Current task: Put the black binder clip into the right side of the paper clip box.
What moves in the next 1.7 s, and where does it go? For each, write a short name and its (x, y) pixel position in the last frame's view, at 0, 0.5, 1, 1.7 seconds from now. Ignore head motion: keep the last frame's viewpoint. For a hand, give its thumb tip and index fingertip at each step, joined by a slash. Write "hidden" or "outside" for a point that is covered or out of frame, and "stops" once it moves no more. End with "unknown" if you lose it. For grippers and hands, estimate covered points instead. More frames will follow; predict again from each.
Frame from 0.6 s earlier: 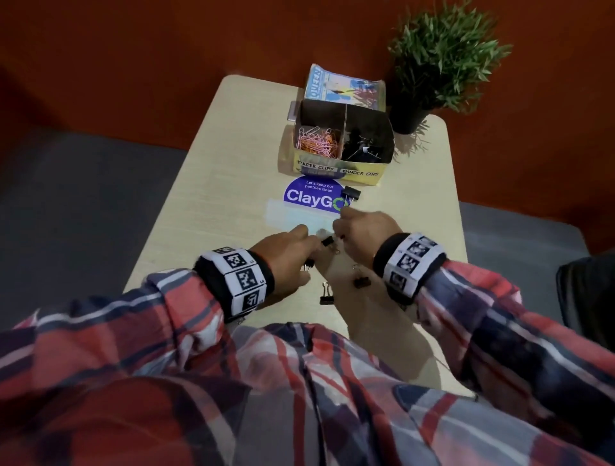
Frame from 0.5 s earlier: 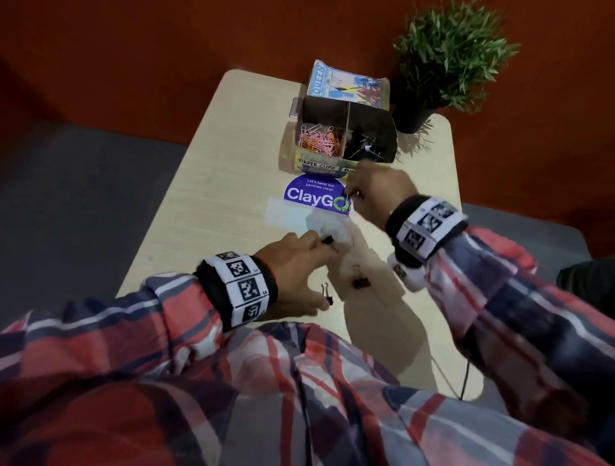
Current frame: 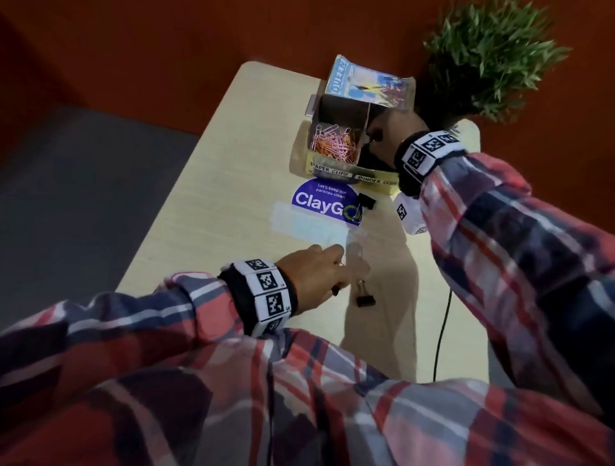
black binder clip: (335, 289) (323, 274) hidden hidden
left hand: (332, 285)/(344, 282) (328, 290)/(339, 249) (326, 277)/(335, 259) (323, 266)/(327, 263)
right hand: (375, 143)/(368, 138) (365, 253)/(358, 213) (355, 285)/(357, 275) (368, 287)/(371, 271)

